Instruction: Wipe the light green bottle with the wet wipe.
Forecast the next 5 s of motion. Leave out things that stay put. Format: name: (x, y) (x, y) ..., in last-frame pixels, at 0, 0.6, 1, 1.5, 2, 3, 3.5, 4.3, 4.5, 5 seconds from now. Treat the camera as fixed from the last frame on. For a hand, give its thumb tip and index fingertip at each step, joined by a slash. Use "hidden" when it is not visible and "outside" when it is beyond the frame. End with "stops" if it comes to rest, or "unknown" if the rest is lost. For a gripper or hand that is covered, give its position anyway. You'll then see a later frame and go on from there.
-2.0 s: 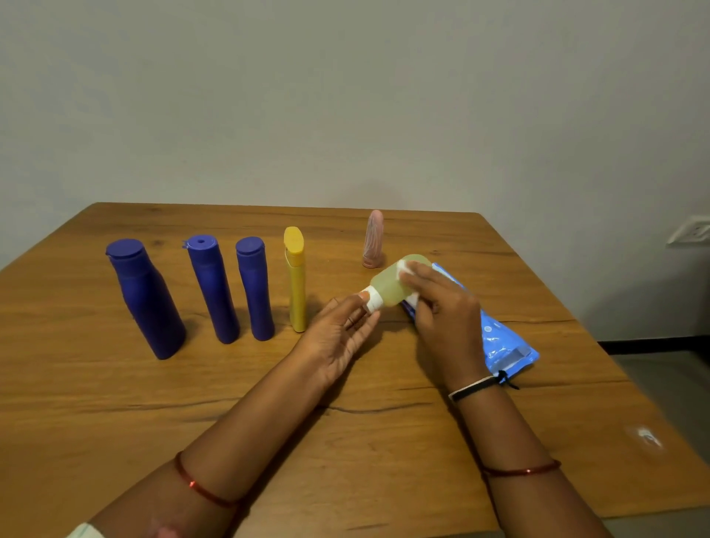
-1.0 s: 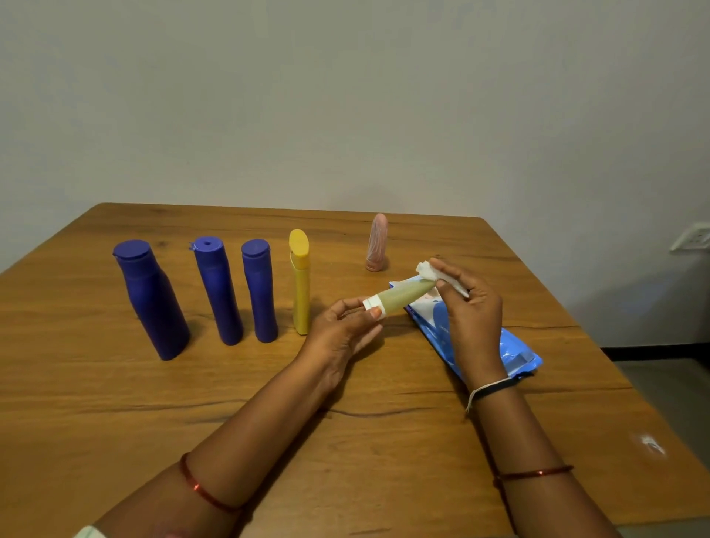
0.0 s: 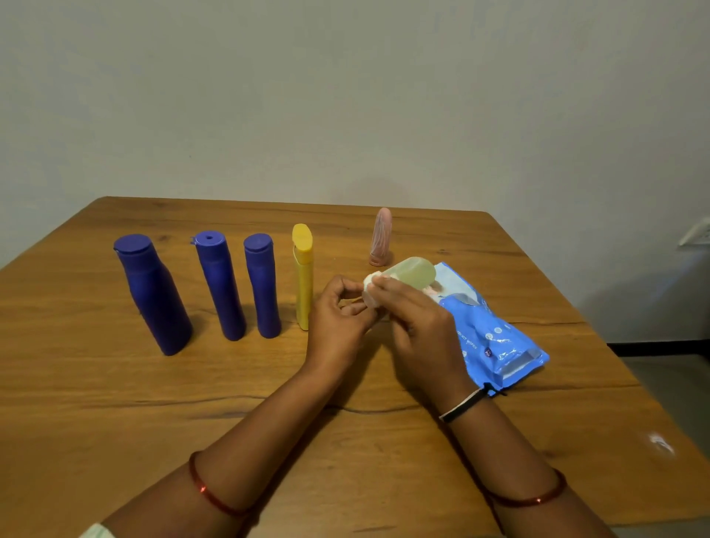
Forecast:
light green bottle with white cap: (404, 277) (399, 292) (409, 284) (410, 294) (404, 273) (388, 298) (391, 308) (397, 286) (402, 281) (409, 275)
white wet wipe: (374, 281) (390, 273) (445, 275) (419, 268) (377, 278) (404, 278) (400, 271) (421, 296) (436, 310) (441, 269)
left hand: (381, 307)/(369, 292) (385, 311)/(381, 295) (384, 307)/(387, 281) (386, 313)/(391, 288) (383, 303)/(367, 287) (387, 289)/(369, 251) (399, 292)/(345, 229) (380, 273)/(379, 245) (382, 274)/(375, 247) (397, 307)/(380, 266)
right hand: (397, 314)/(372, 280) (415, 303)/(392, 268) (464, 287)/(447, 258) (445, 295)/(423, 263) (404, 307)/(379, 276) (421, 286)/(408, 267) (421, 298)/(389, 286) (424, 303)/(418, 277) (437, 306)/(435, 279) (440, 273)/(449, 249)

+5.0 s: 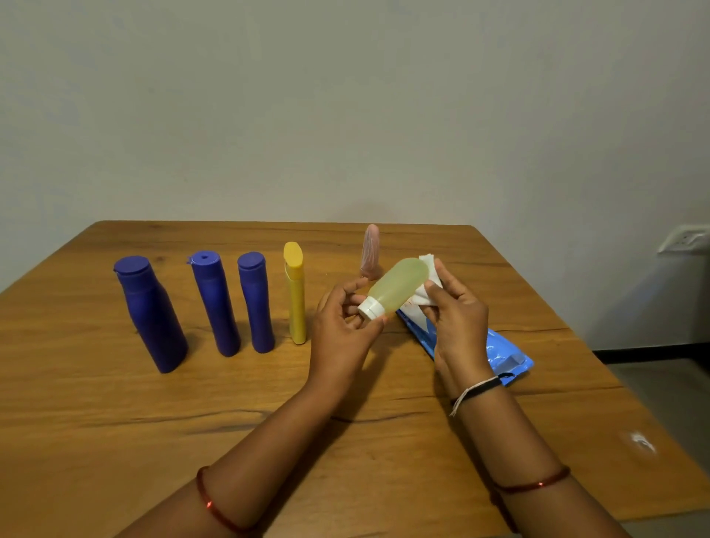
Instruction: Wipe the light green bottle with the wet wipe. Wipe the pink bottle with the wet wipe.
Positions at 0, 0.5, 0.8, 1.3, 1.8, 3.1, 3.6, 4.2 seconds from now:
light green bottle with white cap: (395, 287) (373, 289) (359, 295) (351, 303) stops
pink bottle: (371, 252) (371, 252) (371, 252) (371, 252) (371, 252) (377, 248) (444, 242) (403, 237)
white wet wipe: (427, 281) (394, 315) (381, 318) (374, 317) (383, 307) (399, 241) (477, 256) (455, 255)
left hand: (386, 319)/(368, 280) (382, 326)/(368, 291) (367, 324)/(348, 288) (357, 325)/(312, 283) (374, 339)/(327, 277) (430, 319)/(408, 279) (402, 263)/(423, 277) (375, 264)/(368, 258)
right hand: (426, 285)/(434, 262) (385, 311)/(389, 286) (373, 321)/(370, 287) (367, 320)/(362, 290) (380, 309)/(378, 280) (379, 227)/(390, 234) (467, 227)/(462, 229) (462, 254)/(465, 230)

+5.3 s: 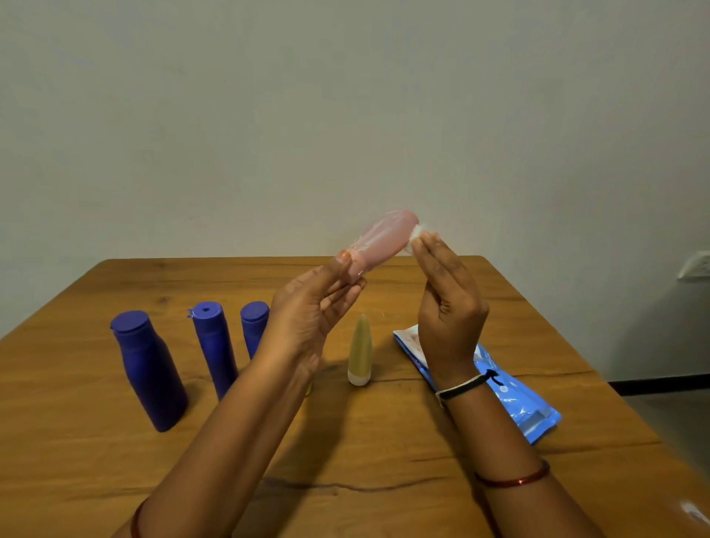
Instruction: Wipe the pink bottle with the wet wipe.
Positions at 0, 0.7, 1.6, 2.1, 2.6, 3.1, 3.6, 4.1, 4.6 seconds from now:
pink bottle: (379, 242) (390, 239) (387, 255) (391, 270) (391, 275) (413, 250) (403, 237) (404, 222) (399, 223)
white wet wipe: (417, 236) (371, 244) (417, 225) (423, 240) (399, 243) (397, 261) (462, 213) (386, 251) (386, 258)
left hand: (345, 255)/(350, 262) (350, 253)/(355, 259) (364, 268)/(358, 255) (375, 286)/(367, 255) (383, 286)/(371, 267) (372, 267)/(373, 263) (367, 258)/(371, 264) (372, 257)/(383, 261) (371, 256)/(381, 260)
right hand: (441, 273)/(424, 239) (398, 282)/(372, 249) (441, 259)/(425, 218) (451, 268)/(429, 231) (435, 282)/(408, 239) (431, 302)/(397, 269) (468, 244)/(471, 204) (416, 297)/(387, 261) (415, 294)/(389, 264)

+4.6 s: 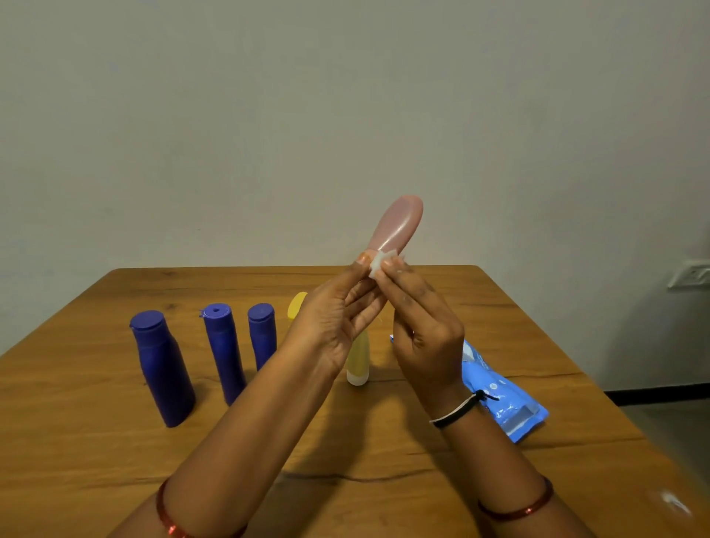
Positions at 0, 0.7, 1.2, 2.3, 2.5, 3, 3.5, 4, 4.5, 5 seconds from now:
pink bottle: (394, 231) (385, 283) (398, 287) (397, 295) (407, 300) (401, 286) (366, 252) (377, 257) (371, 257) (367, 263)
white wet wipe: (382, 262) (393, 243) (430, 265) (402, 270) (408, 255) (422, 256) (416, 262) (399, 260) (394, 260) (378, 259)
left hand: (369, 260)/(378, 264) (382, 264)/(354, 221) (402, 273)/(396, 238) (408, 283)/(367, 211) (424, 289)/(377, 208) (399, 266)/(356, 200) (339, 245)/(330, 226) (362, 273)/(342, 257) (359, 283)/(341, 262) (348, 285)/(339, 262)
right hand: (408, 294)/(385, 267) (417, 277)/(403, 239) (407, 276)/(422, 238) (448, 290)/(410, 265) (440, 272)/(411, 248) (446, 269)/(419, 233) (441, 288)/(420, 248) (432, 297)/(404, 257) (413, 301)/(395, 255) (395, 293)/(379, 260)

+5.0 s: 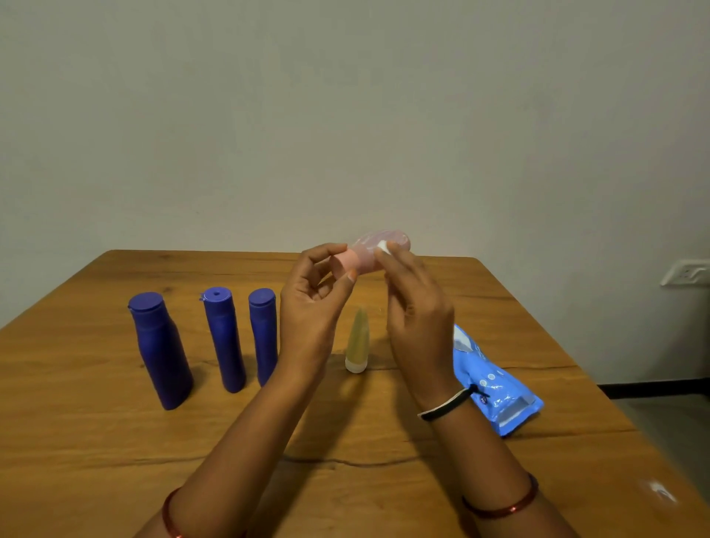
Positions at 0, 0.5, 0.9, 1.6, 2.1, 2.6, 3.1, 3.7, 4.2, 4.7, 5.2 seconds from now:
pink bottle: (372, 251) (370, 262) (368, 265) (384, 280) (383, 286) (384, 298) (390, 284) (392, 281) (389, 278) (374, 263) (384, 269)
white wet wipe: (383, 247) (408, 253) (386, 260) (421, 263) (406, 267) (386, 275) (379, 274) (441, 254) (438, 261) (366, 281) (436, 255)
left hand: (351, 273)/(343, 249) (348, 282)/(336, 259) (348, 288)/(337, 264) (360, 297)/(353, 268) (369, 306)/(361, 276) (377, 311)/(375, 281) (377, 311)/(367, 282) (361, 295)/(354, 270) (361, 297)/(349, 269) (355, 296)/(340, 276) (363, 296)/(343, 273)
right hand: (398, 282)/(384, 248) (427, 275)/(413, 245) (410, 291)/(392, 259) (438, 287)/(428, 255) (428, 290)/(413, 260) (414, 296)/(395, 266) (404, 301)/(390, 272) (449, 258)/(444, 232) (437, 268)/(437, 244) (375, 309)/(369, 287) (445, 270)/(440, 247)

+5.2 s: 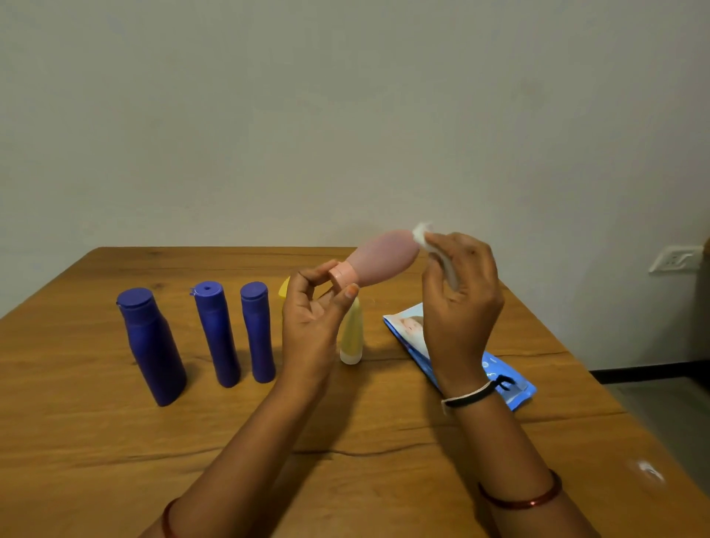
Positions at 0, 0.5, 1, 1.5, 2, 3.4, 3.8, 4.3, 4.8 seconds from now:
pink bottle: (377, 258) (380, 263) (383, 262) (375, 255) (374, 279) (388, 333) (397, 316) (397, 322) (362, 279)
white wet wipe: (429, 243) (377, 271) (439, 244) (371, 278) (384, 262) (389, 273) (414, 280) (394, 307) (453, 288)
left hand: (357, 286)/(337, 263) (359, 291)/(342, 267) (353, 287)/(343, 271) (348, 286)/(339, 269) (374, 296)/(353, 268) (381, 305)/(360, 256) (372, 296)/(367, 259) (377, 292)/(382, 264) (339, 280)/(324, 256)
right hand: (439, 258)/(433, 235) (391, 295)/(378, 273) (444, 253)/(440, 227) (387, 292)/(375, 269) (392, 274)/(382, 256) (411, 289)/(392, 271) (421, 284)/(410, 260) (415, 319)/(396, 309) (457, 294)/(449, 273)

